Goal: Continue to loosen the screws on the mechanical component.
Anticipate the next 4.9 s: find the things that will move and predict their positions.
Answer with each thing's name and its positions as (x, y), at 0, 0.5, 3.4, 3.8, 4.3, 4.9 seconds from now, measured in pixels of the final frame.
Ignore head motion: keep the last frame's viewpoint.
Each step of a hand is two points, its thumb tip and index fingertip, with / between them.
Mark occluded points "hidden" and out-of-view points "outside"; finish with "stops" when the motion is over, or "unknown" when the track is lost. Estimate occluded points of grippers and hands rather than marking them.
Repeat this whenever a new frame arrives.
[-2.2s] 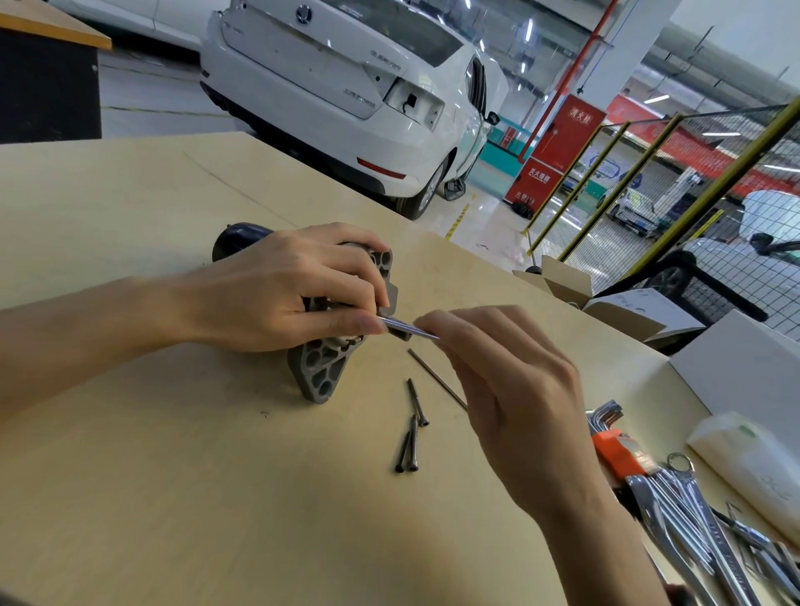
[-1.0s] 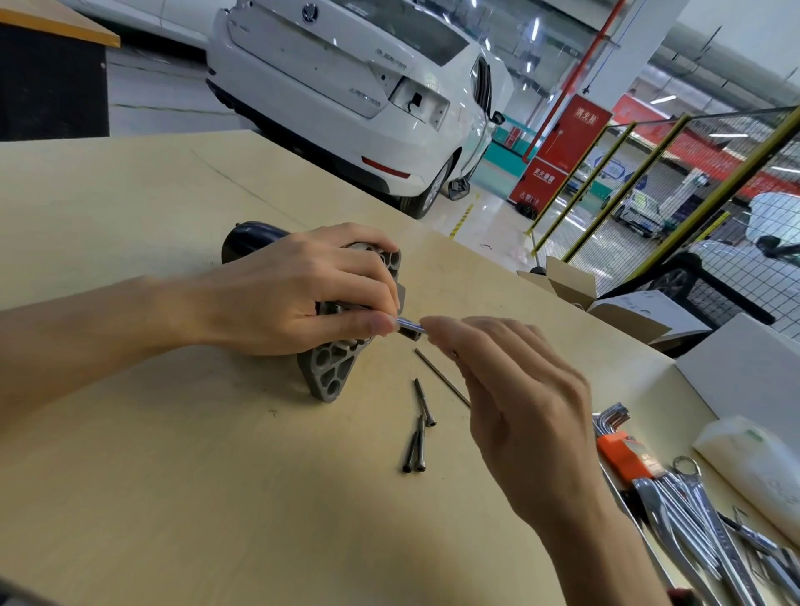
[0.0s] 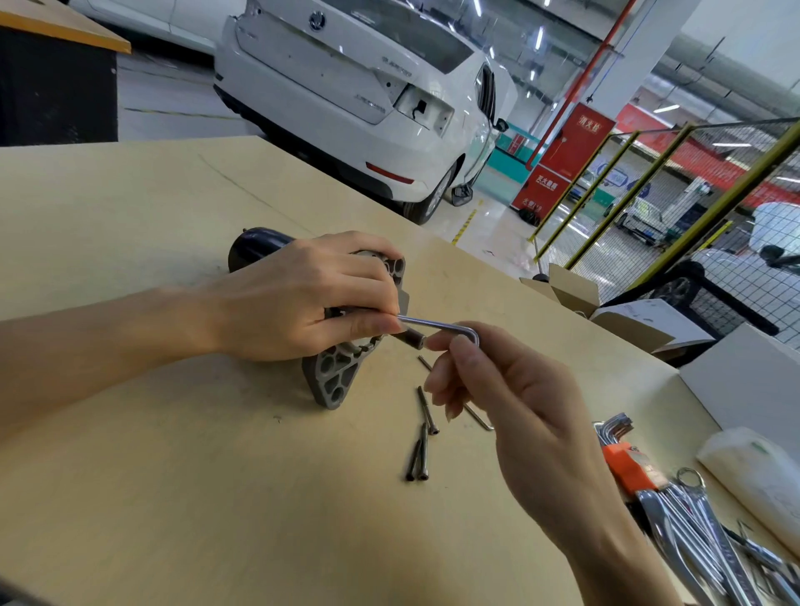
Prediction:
black and gray starter motor: (328, 311) (329, 312) (317, 308) (317, 301) stops
silver hex key: (438, 325) (438, 323) (398, 343) (413, 339) (405, 340) (376, 339)
left hand: (391, 322)/(386, 324) (394, 323)/(389, 326) (349, 293)/(382, 263) (375, 327)/(369, 317) (349, 358)/(368, 243) (334, 340)/(353, 260)
right hand: (460, 347)/(421, 356) (432, 345)/(433, 358) (466, 363)/(445, 336) (439, 342)/(423, 355) (457, 332)/(456, 385) (402, 347)/(436, 389)

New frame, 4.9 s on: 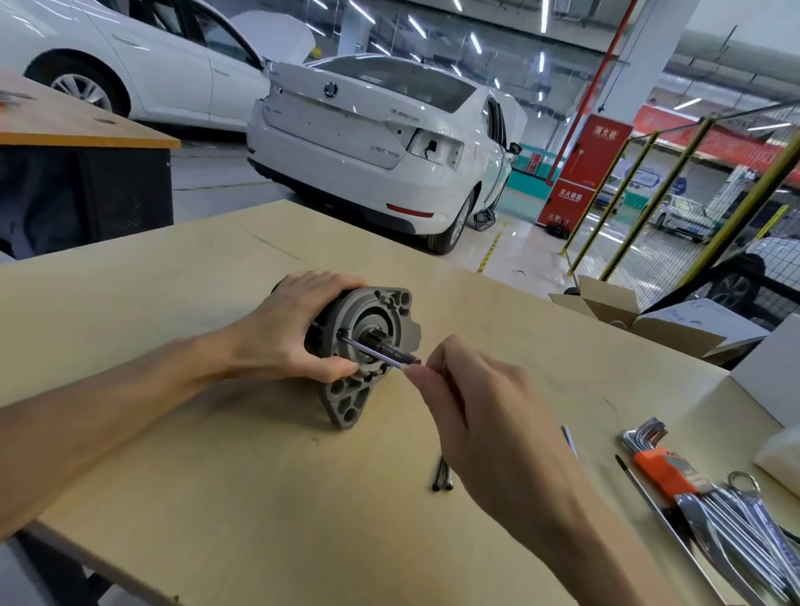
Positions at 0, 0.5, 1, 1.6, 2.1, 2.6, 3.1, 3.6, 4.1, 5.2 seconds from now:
black and gray starter motor: (342, 331) (336, 313) stops
silver hex key: (385, 359) (416, 373) (419, 374) (430, 377) (430, 379) (421, 373) (420, 368) (413, 366) (421, 377) (422, 368)
left hand: (357, 366)/(369, 297) (404, 349)/(404, 338) (382, 338)/(386, 337) (388, 345)/(403, 337) (381, 359)/(405, 350) (389, 357)/(406, 346) (385, 359)/(404, 346) (384, 362)/(405, 339) (386, 358)/(405, 348) (376, 357)/(397, 340)
right hand: (407, 363)/(441, 397) (406, 379)/(416, 393) (427, 369)/(405, 429) (440, 393)/(435, 438) (432, 366)/(444, 433) (445, 395)/(451, 406) (405, 375)/(410, 413) (395, 363)/(418, 392) (427, 388)/(445, 406) (390, 364)/(422, 411)

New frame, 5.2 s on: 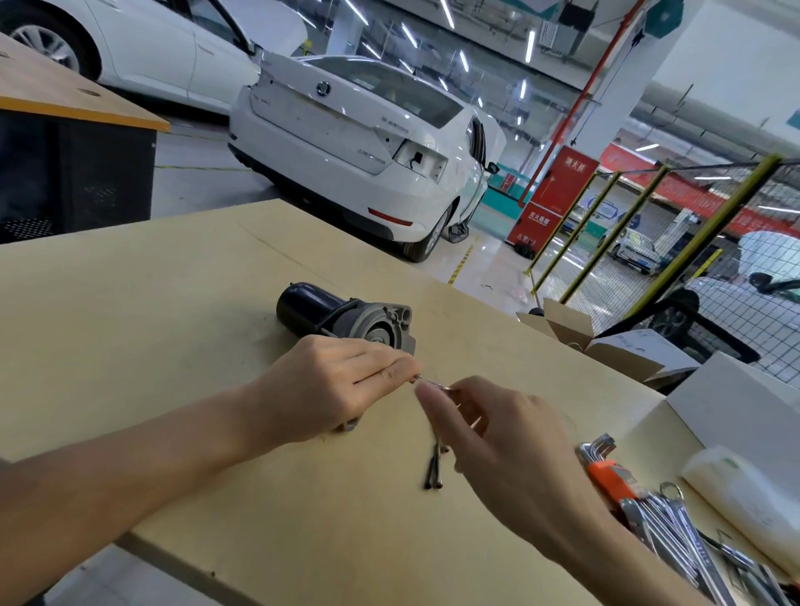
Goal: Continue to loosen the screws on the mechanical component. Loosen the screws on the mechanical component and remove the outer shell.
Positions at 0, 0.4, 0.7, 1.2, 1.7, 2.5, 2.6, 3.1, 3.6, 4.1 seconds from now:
black and gray starter motor: (344, 324) (344, 324) (344, 324) (342, 339) (341, 332) (357, 342) (358, 349) (357, 344) (332, 294) (341, 321)
silver hex key: (425, 381) (419, 387) (411, 389) (390, 370) (405, 348) (306, 247) stops
left hand: (388, 369)/(409, 355) (395, 371)/(411, 363) (375, 370)/(407, 357) (356, 402)/(362, 294) (342, 351)/(353, 302) (363, 375)/(365, 317) (365, 380)/(366, 319) (362, 373)/(367, 318) (356, 327)/(353, 299) (345, 362)/(346, 322)
right hand: (419, 380)/(431, 419) (444, 402)/(438, 420) (411, 391)/(411, 438) (415, 382)/(421, 438) (434, 346)/(444, 385) (376, 330)/(414, 330) (388, 323)/(412, 339) (366, 357)/(447, 299) (344, 304)/(390, 253) (353, 318)/(406, 270)

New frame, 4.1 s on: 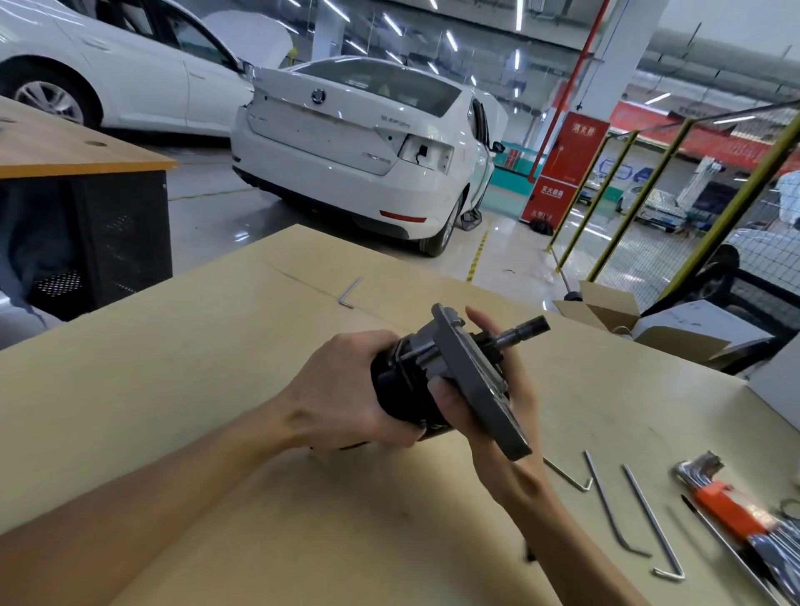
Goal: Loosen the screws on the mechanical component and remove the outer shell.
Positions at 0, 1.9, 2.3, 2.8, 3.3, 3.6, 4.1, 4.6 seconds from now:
black and gray starter motor: (406, 382) (347, 317) (372, 346) (394, 378) (394, 374) (392, 372) (396, 379) (391, 371)
silver hex key: (348, 292) hidden (537, 180) (515, 289) (476, 280) (467, 269) (468, 261) (475, 253)
left hand: (418, 431)/(408, 378) (378, 345)/(364, 313) (400, 385)/(387, 346) (416, 419)/(396, 388) (414, 414)/(398, 380) (416, 412)/(401, 377) (414, 416)/(400, 381) (420, 413)/(408, 374)
right hand: (427, 388)/(469, 310) (397, 325)/(395, 322) (592, 195)/(567, 200) (567, 263)/(533, 275) (527, 251)/(498, 249) (502, 224)/(475, 222) (490, 203)/(474, 198) (509, 168)/(495, 209)

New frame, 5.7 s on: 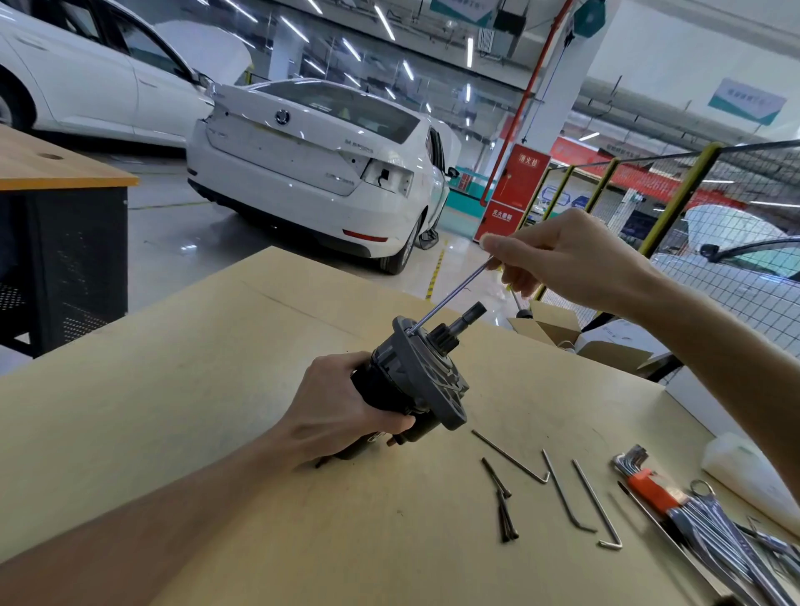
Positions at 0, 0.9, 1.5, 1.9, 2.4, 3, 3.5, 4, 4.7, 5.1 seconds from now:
black and gray starter motor: (388, 385) (385, 383) (384, 383) (388, 388) (387, 389) (388, 391) (385, 387) (378, 389) (361, 373) (363, 373)
silver hex key: (456, 291) (455, 287) (450, 282) (452, 297) (501, 391) (512, 393) (519, 393) (503, 310) (383, 264) (382, 264)
left hand: (410, 422)/(397, 389) (411, 419)/(398, 386) (410, 418)/(395, 388) (408, 421)/(395, 391) (407, 424)/(393, 392) (409, 426)/(403, 396) (410, 423)/(406, 388) (400, 420)/(393, 384) (390, 405)/(375, 370) (389, 405)/(375, 372)
right hand: (482, 246)/(483, 264) (477, 233)/(467, 228) (489, 246)/(476, 253) (493, 272)/(475, 271) (463, 314)/(453, 332) (539, 405)/(561, 397) (532, 393)/(531, 397) (497, 235)/(484, 252) (430, 187)/(409, 199) (431, 192)/(407, 206)

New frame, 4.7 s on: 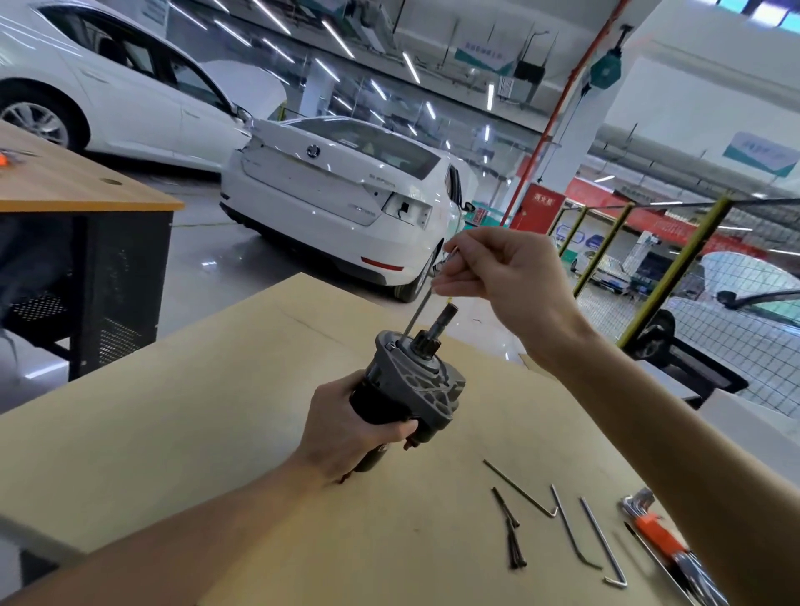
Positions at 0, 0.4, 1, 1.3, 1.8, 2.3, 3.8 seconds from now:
silver hex key: (421, 306) (420, 305) (427, 300) (427, 299) (431, 304) (436, 302) (434, 321)
right hand: (463, 243)/(445, 253) (463, 247)/(443, 258) (468, 252)/(450, 261) (462, 260)/(448, 263) (452, 258)/(454, 280) (461, 252)/(449, 264) (477, 284)/(458, 288)

